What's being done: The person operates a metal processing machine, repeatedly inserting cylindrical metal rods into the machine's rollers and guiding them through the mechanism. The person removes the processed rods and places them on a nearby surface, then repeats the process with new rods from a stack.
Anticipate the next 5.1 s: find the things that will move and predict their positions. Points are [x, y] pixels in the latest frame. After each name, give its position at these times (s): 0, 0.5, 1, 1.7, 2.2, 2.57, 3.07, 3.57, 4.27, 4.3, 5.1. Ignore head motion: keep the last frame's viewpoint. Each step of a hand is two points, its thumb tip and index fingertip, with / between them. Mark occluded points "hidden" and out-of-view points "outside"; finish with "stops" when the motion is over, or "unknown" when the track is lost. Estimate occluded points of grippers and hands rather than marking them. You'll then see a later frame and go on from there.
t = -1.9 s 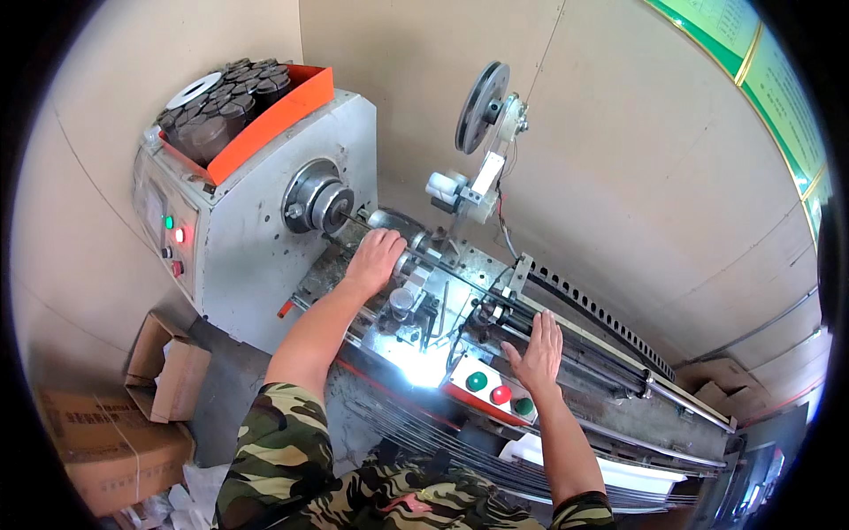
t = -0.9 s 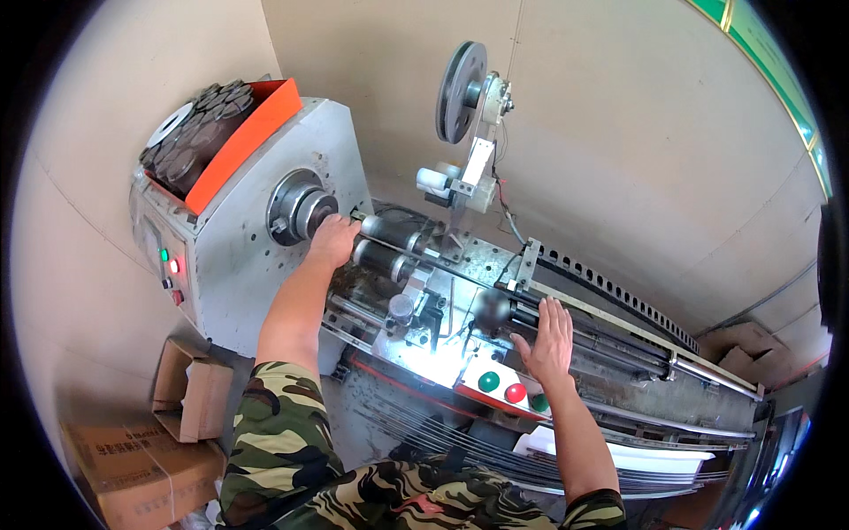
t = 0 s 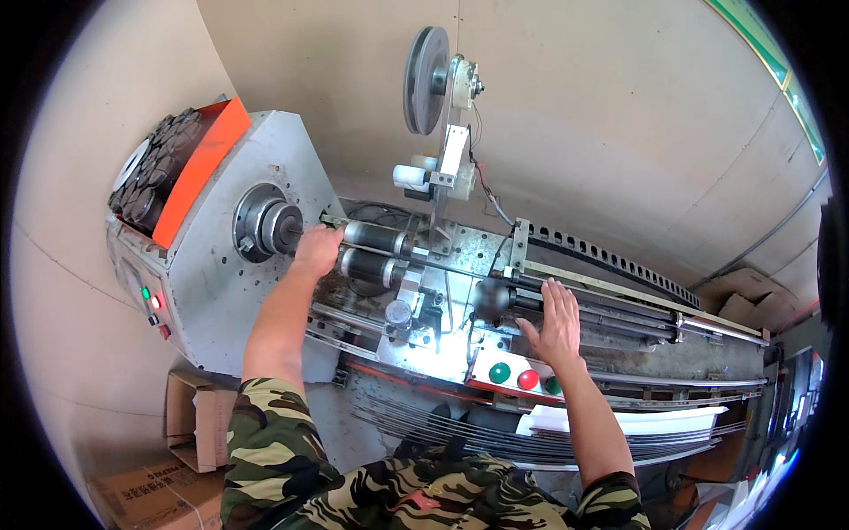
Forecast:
long thin dark metal rod: [464, 273] [448, 269] [427, 265] [404, 250] [378, 246] [364, 250] [386, 262] [399, 259] [381, 259] [381, 258] [353, 248]
left hand: [331, 246]/[339, 236] [324, 244]/[332, 231] [314, 244]/[324, 231] [318, 239]/[329, 225] [308, 235]/[317, 225] [299, 241]/[310, 229] [309, 246]/[315, 240] [319, 243]/[323, 239] [313, 246]/[317, 243] [312, 247]/[317, 243] [306, 242]/[309, 238]
right hand: [524, 322]/[548, 285] [509, 315]/[532, 282] [484, 304]/[509, 278] [468, 282]/[492, 259] [452, 279]/[478, 256] [442, 288]/[468, 263] [461, 298]/[486, 274] [476, 296]/[503, 271] [471, 298]/[497, 276] [471, 298]/[497, 276] [447, 287]/[472, 264]

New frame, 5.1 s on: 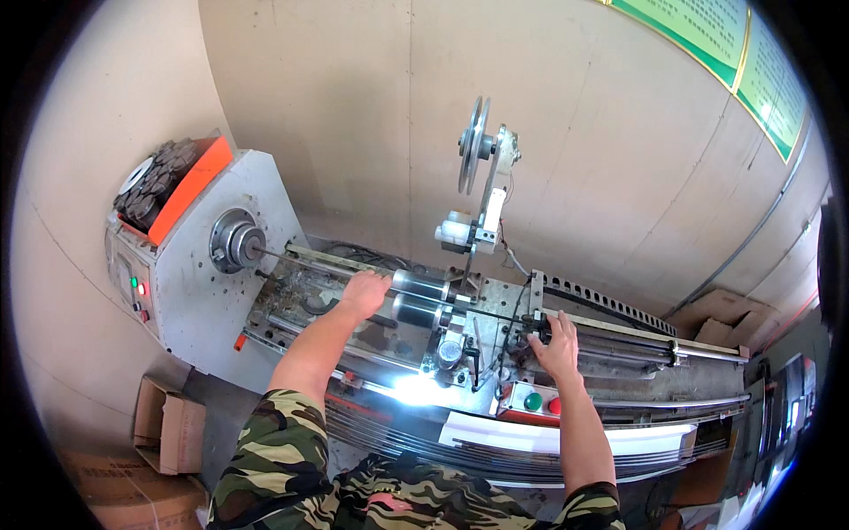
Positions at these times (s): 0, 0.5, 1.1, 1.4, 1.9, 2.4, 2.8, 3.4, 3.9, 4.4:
long thin dark metal rod: [438, 301] [448, 305] [450, 301] [456, 304] [468, 304] [478, 304] [494, 306] [504, 309] [479, 303] [446, 292]
left hand: [379, 291]/[381, 287] [404, 298]/[406, 296] [414, 301]/[419, 294] [419, 301]/[423, 295] [414, 295]/[417, 291] [415, 291]/[423, 283] [426, 292]/[434, 285] [448, 300]/[452, 296] [421, 294]/[429, 287] [375, 278]/[387, 271]
right hand: [531, 338]/[551, 317] [526, 331]/[542, 314] [504, 318]/[514, 303] [505, 315]/[514, 303] [520, 318]/[529, 304] [528, 315]/[537, 305] [534, 314]/[542, 303] [537, 315]/[543, 304] [531, 316]/[537, 303] [521, 311]/[528, 298]

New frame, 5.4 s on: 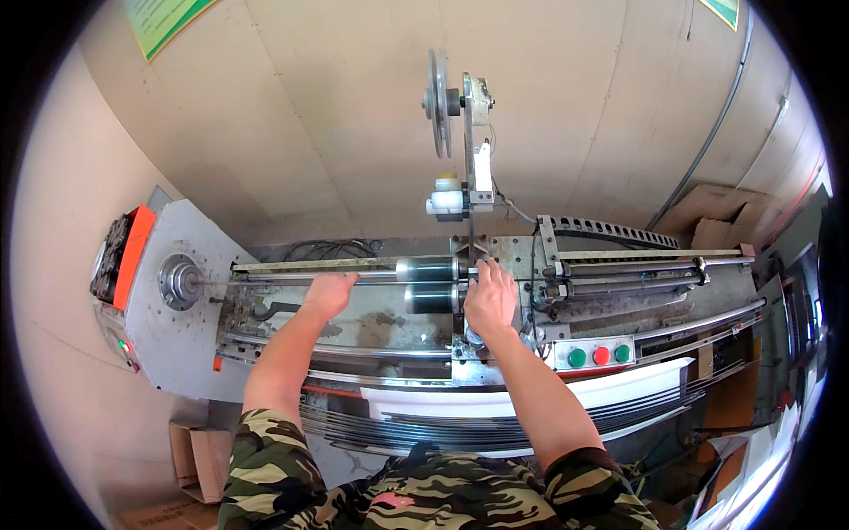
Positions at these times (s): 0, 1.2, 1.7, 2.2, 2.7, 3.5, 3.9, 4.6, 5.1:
long thin dark metal rod: [395, 284] [402, 283] [370, 284] [352, 284] [361, 286] [379, 285] [388, 285] [384, 286] [361, 287]
left hand: [345, 288]/[352, 281] [379, 289]/[384, 285] [342, 291]/[347, 284] [310, 290]/[319, 282] [301, 290]/[310, 284] [327, 291]/[337, 284] [341, 290]/[350, 283] [368, 292]/[374, 286] [381, 293]/[386, 289]

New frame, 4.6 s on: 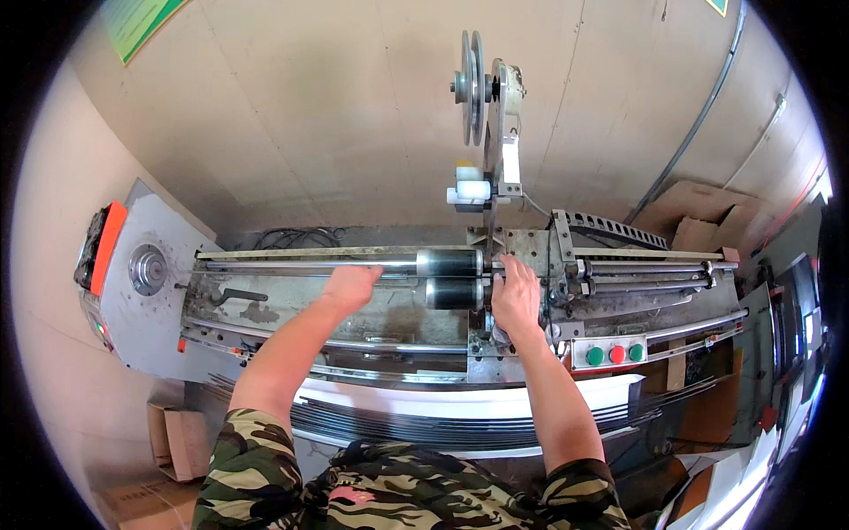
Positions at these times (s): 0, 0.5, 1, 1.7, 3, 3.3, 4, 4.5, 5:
long thin dark metal rod: [385, 276] [359, 277] [355, 278] [358, 276] [266, 275] [258, 272] [272, 267] [334, 398] hidden
left hand: [366, 282]/[373, 276] [381, 284]/[386, 279] [390, 285]/[395, 281] [413, 283]/[419, 279] [241, 277]/[249, 273] [219, 274]/[226, 269] [200, 267]/[203, 261] [259, 379]/[263, 372] [318, 402]/[326, 396]
right hand: [499, 279]/[503, 258] [490, 281]/[494, 260] [492, 281]/[496, 262] [520, 282]/[523, 264] [402, 294]/[402, 275] [386, 288]/[389, 271] [313, 280]/[318, 268] [383, 405]/[386, 401] [415, 418]/[422, 413]

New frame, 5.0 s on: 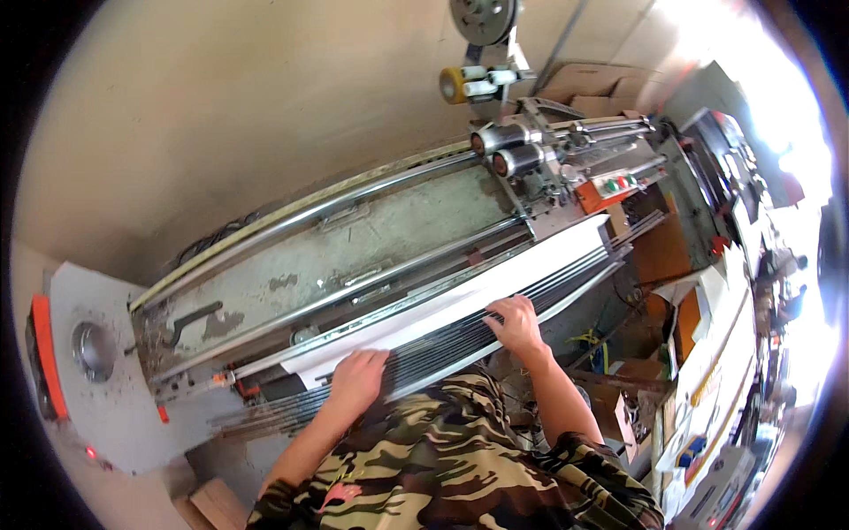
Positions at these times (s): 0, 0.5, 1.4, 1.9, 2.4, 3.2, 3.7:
long thin dark metal rod: [435, 339] [514, 304] [606, 151] [564, 133] [577, 140] [581, 126] [579, 123]
left hand: [380, 368]/[386, 355] [417, 371]/[413, 367] [516, 121]/[512, 132] [520, 121]/[512, 122] [543, 125]/[534, 125] [549, 134]/[547, 126] [540, 131]/[533, 134]
right hand: [488, 320]/[491, 311] [504, 323]/[499, 307] [559, 178]/[563, 178] [543, 147]/[546, 148] [583, 139]/[580, 141] [577, 129]/[574, 130] [625, 141]/[636, 120]

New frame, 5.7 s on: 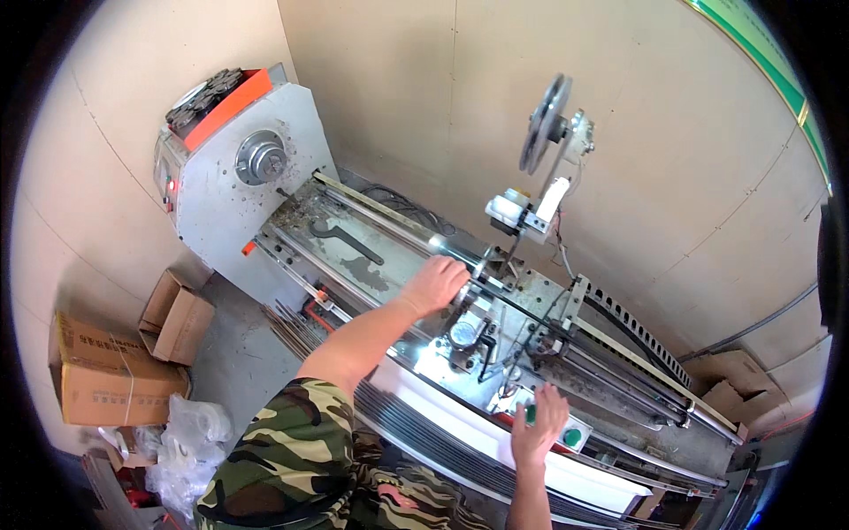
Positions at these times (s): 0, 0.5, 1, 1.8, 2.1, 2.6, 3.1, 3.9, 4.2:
long thin dark metal rod: [511, 303] [417, 229] [407, 231] [397, 232] stops
left hand: [451, 284]/[462, 272] [360, 214]/[370, 199] [353, 200]/[358, 195] [339, 213]/[344, 207] [317, 196]/[327, 175] [312, 200]/[323, 177] [313, 190]/[330, 173] [316, 191]/[328, 181] [315, 191]/[329, 180]
right hand: [514, 408]/[530, 391] [392, 363]/[403, 338] [397, 327]/[421, 292] [451, 299]/[489, 272] stops

